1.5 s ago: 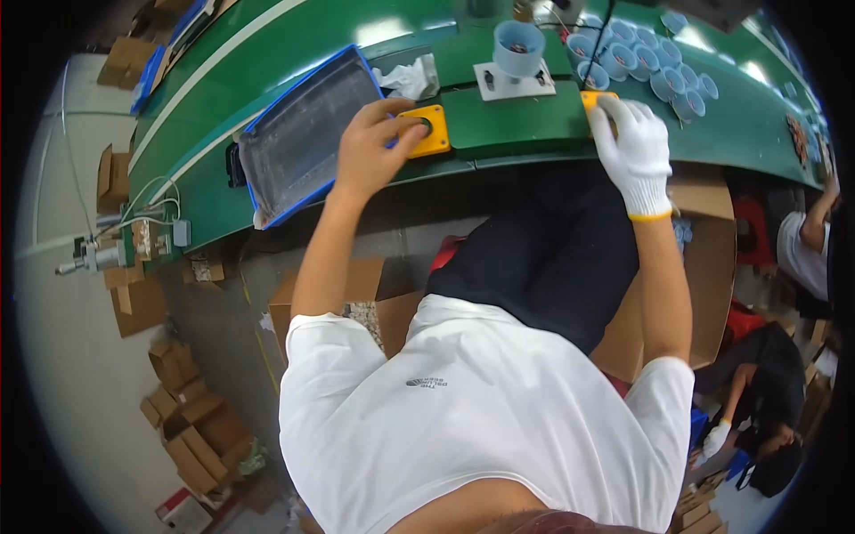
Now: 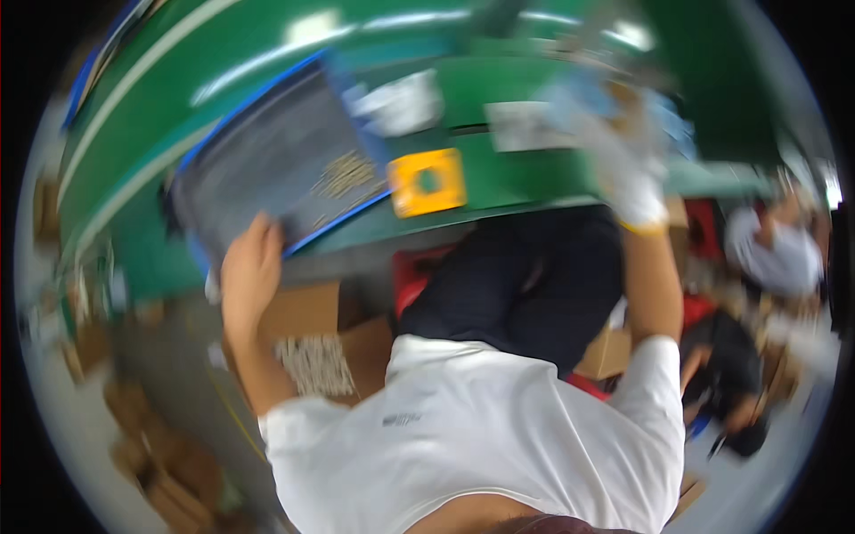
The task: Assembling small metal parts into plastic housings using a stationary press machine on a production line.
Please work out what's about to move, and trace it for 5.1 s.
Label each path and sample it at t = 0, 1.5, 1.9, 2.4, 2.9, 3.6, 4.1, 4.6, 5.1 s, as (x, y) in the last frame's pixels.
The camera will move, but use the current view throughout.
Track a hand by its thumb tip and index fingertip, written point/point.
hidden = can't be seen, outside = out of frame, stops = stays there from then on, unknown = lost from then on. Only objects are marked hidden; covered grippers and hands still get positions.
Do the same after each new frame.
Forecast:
light blue plastic housing: (583, 99) hidden hidden hidden hidden hidden (715, 91) stops
light blue plastic housing: hidden (723, 146) (570, 102) (564, 94) (546, 76) (560, 103) stops
left hand: (275, 223)/(271, 230) (293, 199)/(287, 208) (288, 196)/(282, 207) (286, 198)/(283, 206) (404, 191)/(406, 187) (399, 185)/(403, 174) (416, 116)/(408, 123) (446, 125)/(437, 120) (486, 104)/(480, 94)
right hand: (585, 119)/(607, 84) (719, 141)/(730, 144) (547, 127)/(592, 72) (544, 114)/(584, 64) (530, 110)/(577, 83) (607, 167)/(614, 162) (599, 185)/(618, 160) (599, 186)/(611, 165) (608, 181)/(618, 160)

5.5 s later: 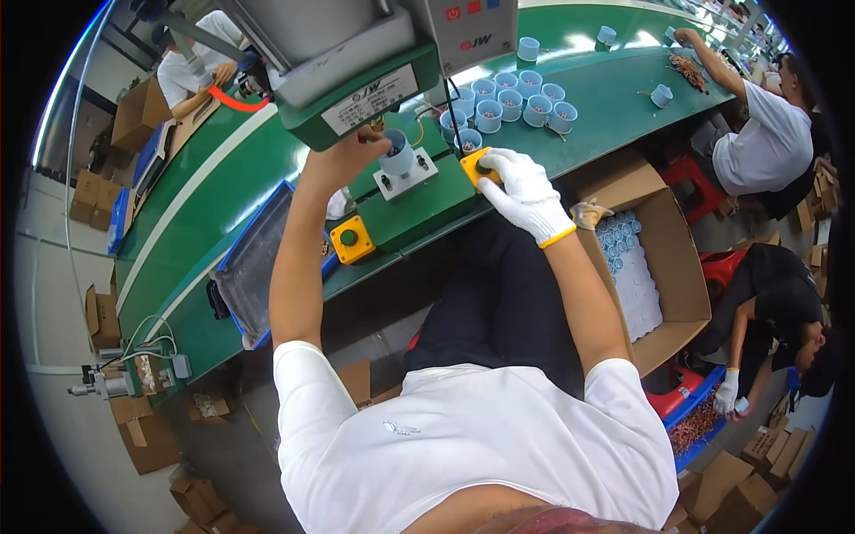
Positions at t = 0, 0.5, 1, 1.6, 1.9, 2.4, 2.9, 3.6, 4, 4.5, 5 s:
light blue plastic housing: (468, 142) (468, 142) (468, 142) (468, 142) (468, 142) (468, 142) (468, 142) (468, 142) (468, 142) (468, 142) (524, 140)
left hand: (390, 144)/(375, 137) (391, 144)/(383, 136) (359, 239)/(350, 239) (300, 249)/(300, 243) (301, 268)/(301, 262) (294, 260)/(294, 260) (368, 219)/(370, 219) (370, 230)/(373, 232) (367, 227)/(370, 227) (373, 220)/(376, 222) (376, 222)/(380, 222)
right hand: (485, 182)/(488, 164) (485, 185)/(488, 169) (476, 182)/(489, 176) (493, 189)/(497, 167) (493, 186)/(498, 165) (484, 177)/(490, 147) (383, 160)/(387, 133) (494, 99)/(488, 89) (498, 99)/(488, 92) (514, 135)/(510, 121) (531, 154)/(532, 135)

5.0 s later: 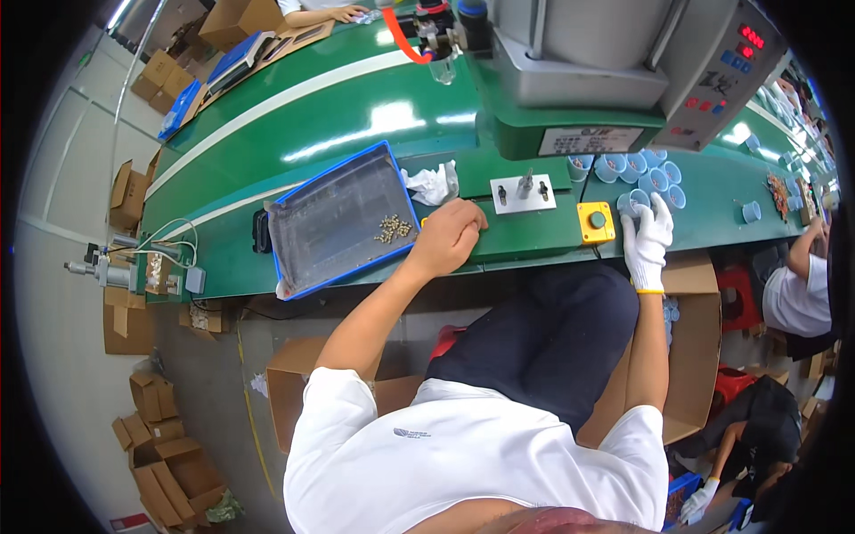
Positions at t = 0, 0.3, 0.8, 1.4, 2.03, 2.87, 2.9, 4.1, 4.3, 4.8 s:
light blue plastic housing: (633, 204) (594, 188) (527, 174) stops
left hand: (471, 226)/(474, 227) (457, 219)/(461, 222) (464, 216)/(467, 222) (469, 216)/(470, 222) (437, 238)/(439, 237) (460, 198)/(459, 190) (459, 199)/(458, 191) (523, 162)/(511, 148) stops
right hand: (629, 218)/(639, 202) (576, 201)/(604, 162) (514, 190)/(533, 145) (516, 190)/(536, 146) (586, 223)/(594, 206) (588, 208)/(589, 196) stops

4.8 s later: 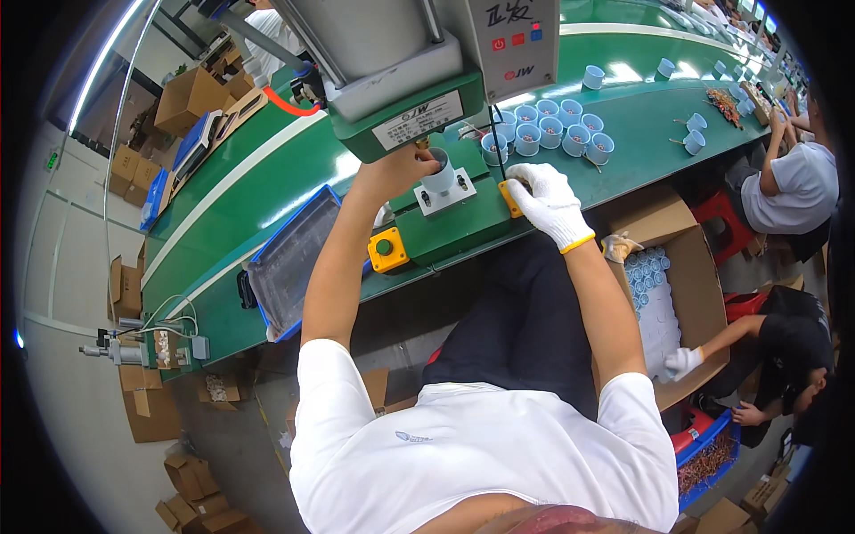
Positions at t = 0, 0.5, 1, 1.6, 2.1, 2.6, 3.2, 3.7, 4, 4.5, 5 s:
light blue plastic housing: (600, 148) (600, 148) (600, 148) (600, 148) (600, 148) (600, 148) (600, 148) (575, 158) (444, 168) (434, 171) (436, 171)
left hand: (438, 166)/(426, 159) (391, 255)/(385, 248) (337, 256)/(333, 247) (330, 304)/(335, 293) (336, 290)/(333, 283) (409, 258)/(408, 250) (417, 250)/(417, 242) (416, 247)/(415, 237) (414, 250)/(413, 242) (415, 250)/(412, 242) (386, 259)/(383, 255)
right hand: (514, 183)/(514, 175) (516, 193)/(519, 192) (538, 192)/(538, 171) (579, 174)/(579, 166) (577, 174)/(579, 169) (430, 186)/(448, 138) (508, 91)/(517, 84) (560, 166)/(585, 141) (438, 187)/(443, 144) (427, 184)/(435, 147) (508, 203)/(519, 200)

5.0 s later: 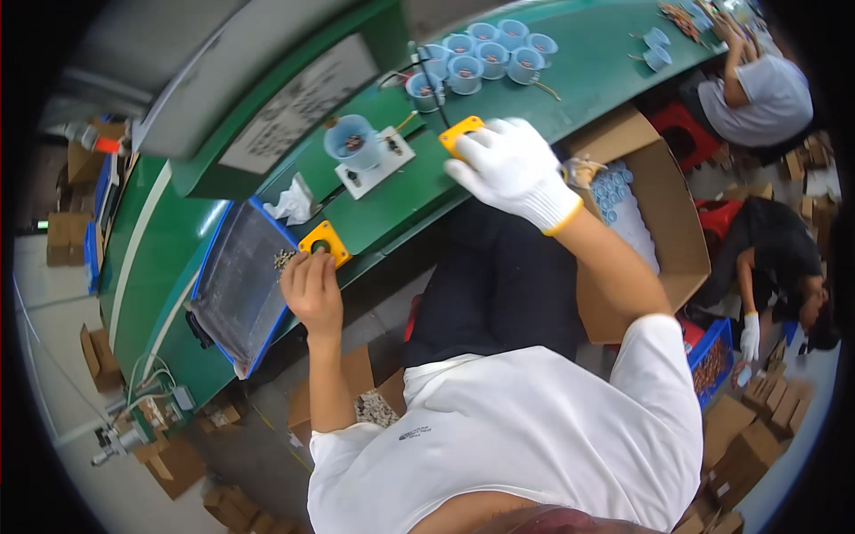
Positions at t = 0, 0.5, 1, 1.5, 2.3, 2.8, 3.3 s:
left hand: (327, 258)/(322, 256) (322, 212)/(320, 214) (339, 215)/(332, 208) (329, 177)/(321, 171) (357, 131)/(346, 130) (355, 136)/(344, 133) (329, 216)/(321, 207)
right hand: (454, 160)/(468, 153) (457, 133)/(457, 117) (466, 135)/(463, 120) (468, 132)/(464, 116) (469, 132)/(464, 120) (472, 133)/(464, 120) (477, 152)/(471, 140)

